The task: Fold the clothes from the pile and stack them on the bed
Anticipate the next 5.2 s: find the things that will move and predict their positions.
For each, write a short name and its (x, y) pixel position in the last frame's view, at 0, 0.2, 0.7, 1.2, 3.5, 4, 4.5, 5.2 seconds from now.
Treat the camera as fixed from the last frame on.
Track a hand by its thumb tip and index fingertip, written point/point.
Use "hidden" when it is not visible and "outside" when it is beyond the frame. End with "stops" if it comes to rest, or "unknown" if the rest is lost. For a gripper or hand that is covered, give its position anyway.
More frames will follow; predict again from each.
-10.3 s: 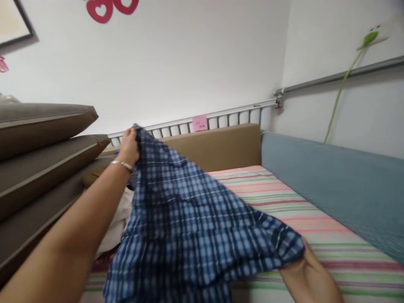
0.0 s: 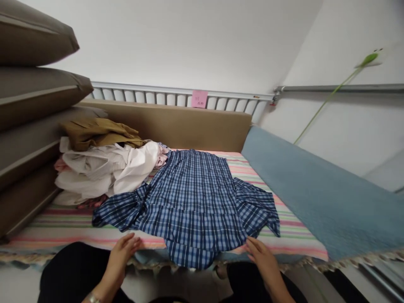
blue plaid shirt: (194, 202) (194, 202) (194, 205) (192, 203) (189, 182) (193, 191) (192, 187) (188, 193)
left hand: (140, 238)/(139, 233) (141, 233)/(137, 232) (153, 228)/(147, 235) unknown

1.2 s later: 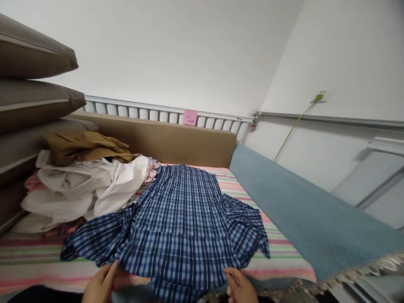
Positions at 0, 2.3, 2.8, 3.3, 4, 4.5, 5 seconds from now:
blue plaid shirt: (180, 223) (178, 199) (181, 209) (181, 204) (176, 211) (183, 204) (180, 216)
right hand: (222, 269)/(219, 269) (207, 208)/(206, 200) unknown

